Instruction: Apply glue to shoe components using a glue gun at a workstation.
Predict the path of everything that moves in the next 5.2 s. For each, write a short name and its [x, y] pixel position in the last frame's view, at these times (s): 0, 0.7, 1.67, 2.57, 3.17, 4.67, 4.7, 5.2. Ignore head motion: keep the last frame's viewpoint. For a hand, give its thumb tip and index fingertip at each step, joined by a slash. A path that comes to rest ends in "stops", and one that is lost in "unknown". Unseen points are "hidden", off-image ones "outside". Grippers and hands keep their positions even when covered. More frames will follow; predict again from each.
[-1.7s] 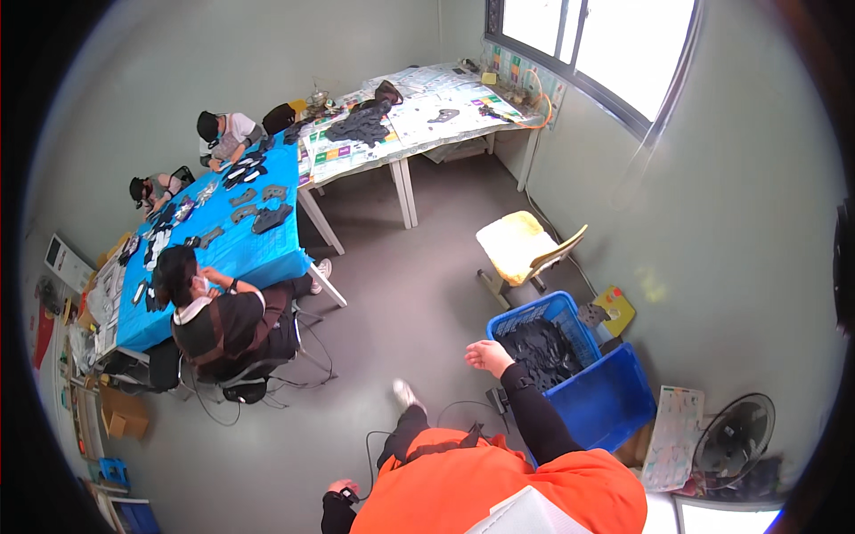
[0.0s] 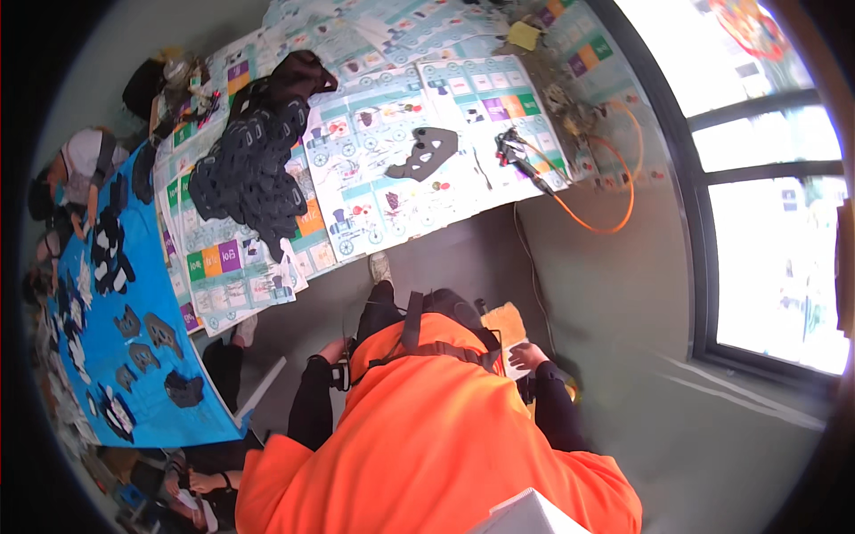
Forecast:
yellow chair: [505, 334] [502, 407] [496, 313] hidden hidden hidden hidden hidden
left hand: [347, 336]/[351, 339] [452, 369]/[458, 373] [463, 348]/[456, 346] [409, 327]/[403, 327] [395, 297]/[391, 295] [415, 244]/[401, 244] [417, 246]/[404, 246] [550, 347]/[552, 336]
right hand: [511, 350]/[508, 350] [566, 258]/[563, 261] [532, 297]/[533, 300] [464, 286]/[465, 288] [467, 224]/[468, 224] [478, 200]/[484, 197] [480, 201]/[485, 199] [493, 228]/[498, 224]

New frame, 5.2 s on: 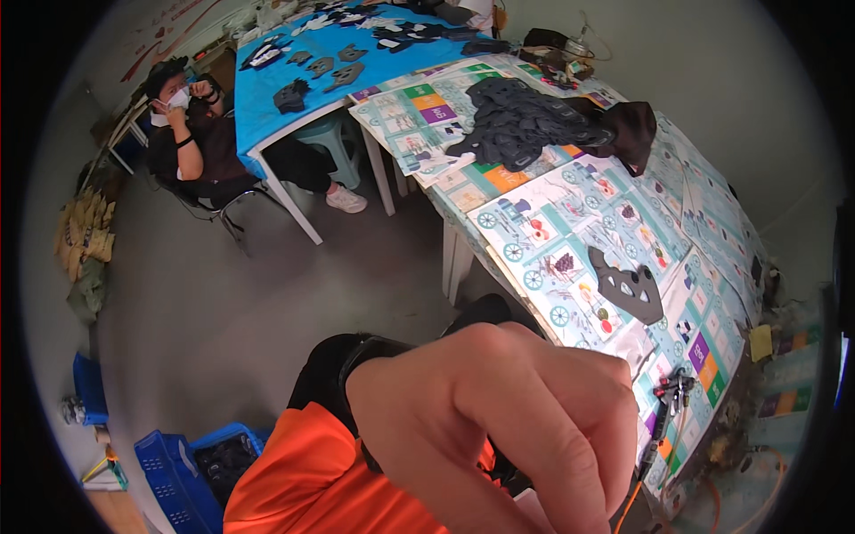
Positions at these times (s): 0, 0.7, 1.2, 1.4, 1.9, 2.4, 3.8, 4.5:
left hand: outside [538, 393]/[530, 381] [529, 395]/[533, 387] [531, 402]/[534, 396] [480, 335]/[467, 319] [459, 350]/[449, 345] [379, 137]/[418, 224] [471, 277]/[495, 317]
right hand: [546, 430]/[553, 434] [561, 404]/[565, 403] [571, 403]/[572, 401] [558, 422]/[560, 420] [542, 388]/[546, 387] [538, 396]/[541, 397] [530, 392]/[534, 392] [559, 391]/[565, 381]

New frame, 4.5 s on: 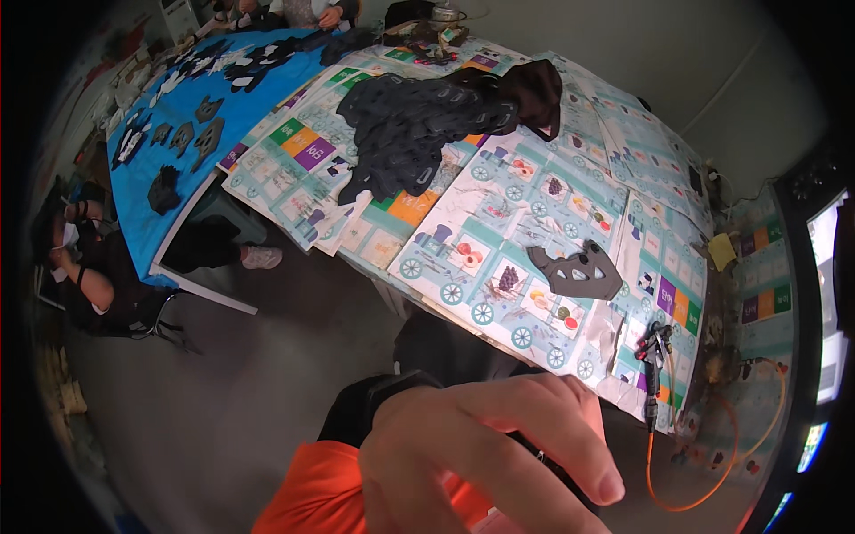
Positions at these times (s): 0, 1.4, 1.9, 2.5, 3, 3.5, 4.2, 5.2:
left hand: outside [495, 331]/[490, 328] [469, 259]/[463, 264] [483, 263]/[477, 263] [142, 333]/[127, 320] [374, 358]/[379, 336] [412, 358]/[420, 349] [217, 365]/[216, 392]
right hand: [548, 396]/[550, 385] [620, 380]/[619, 381] [611, 359]/[610, 358] [614, 358]/[611, 358] [553, 356]/[550, 349] [584, 436]/[560, 331] [489, 478]/[508, 476] [513, 349]/[511, 381]

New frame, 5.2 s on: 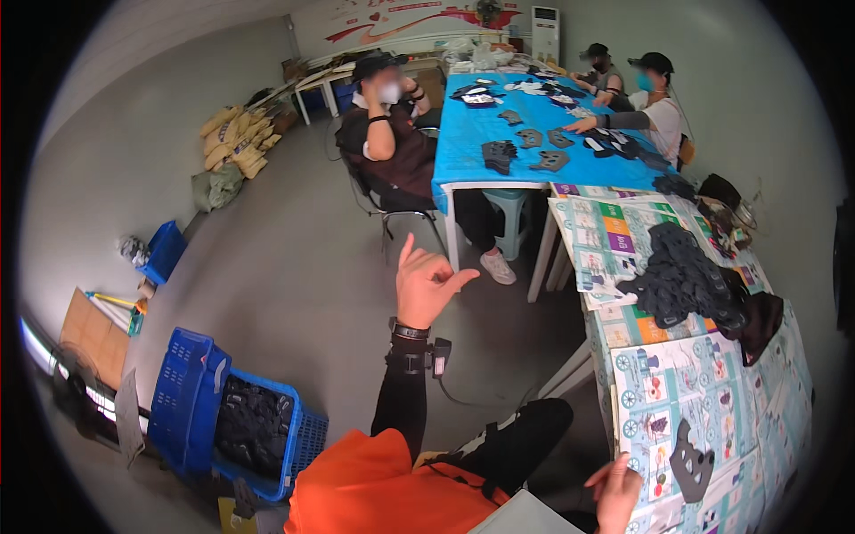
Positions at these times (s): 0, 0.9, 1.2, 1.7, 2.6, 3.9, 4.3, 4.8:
left hand: [473, 271]/[451, 279] [501, 274]/[468, 254] [599, 411]/[620, 421] [649, 390]/[654, 398] [660, 384]/[652, 388] [657, 344]/[647, 354] [664, 364]/[639, 389] [650, 371]/[631, 389]
right hand: [630, 457]/[599, 482] [637, 451]/[667, 431] [619, 445]/[650, 421] [659, 445]/[655, 441] [640, 451]/[639, 445] [640, 449]/[639, 446] [629, 447]/[626, 445] [625, 442]/[624, 440]

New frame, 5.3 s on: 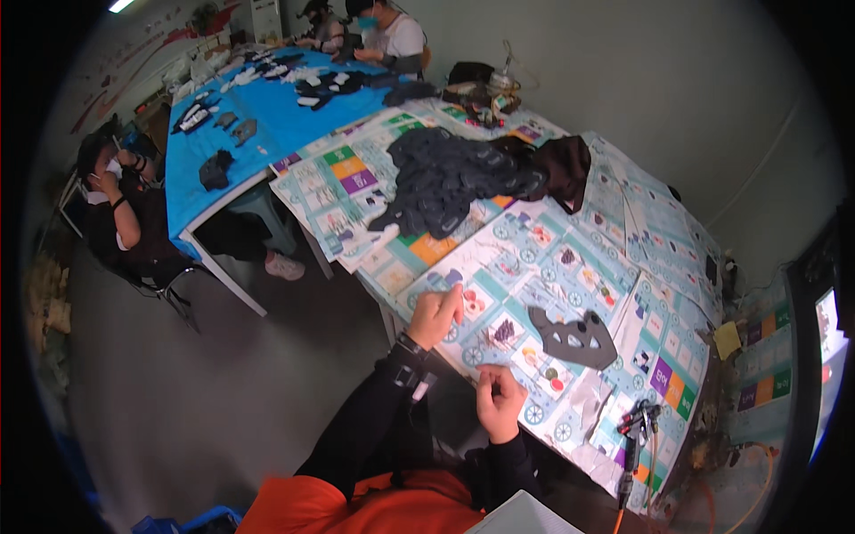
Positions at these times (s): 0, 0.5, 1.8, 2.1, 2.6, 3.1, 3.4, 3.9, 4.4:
left hand: [457, 286]/[455, 318] [468, 282]/[447, 237] [471, 291]/[467, 299] [484, 289]/[478, 300] stops
right hand: [486, 374]/[483, 371] [492, 366]/[488, 362] [483, 367]/[478, 363] [499, 364]/[493, 358] stops

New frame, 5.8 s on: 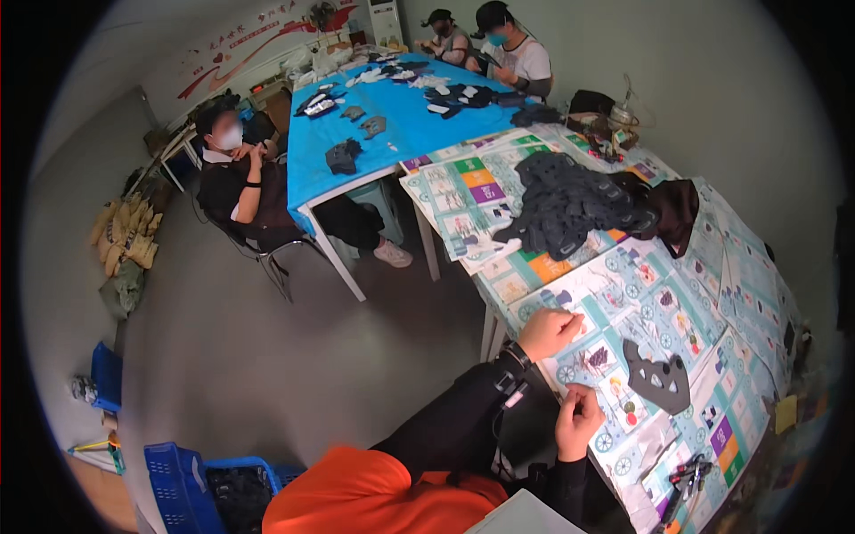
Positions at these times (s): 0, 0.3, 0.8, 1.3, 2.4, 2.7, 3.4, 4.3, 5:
left hand: [584, 318]/[577, 328] [586, 314]/[579, 326] [579, 307]/[562, 325] [496, 310]/[491, 279] [578, 306]/[573, 316] [552, 316]/[549, 331] [572, 306]/[566, 317] [564, 311]/[564, 318] [563, 304]/[555, 318]
right hand: [576, 392]/[573, 390] [577, 389]/[574, 387] [544, 455]/[547, 399] [572, 417]/[584, 373] [577, 406]/[572, 402] [576, 406]/[570, 402] [575, 420]/[571, 417] [571, 427]/[566, 421] [563, 424]/[561, 416]

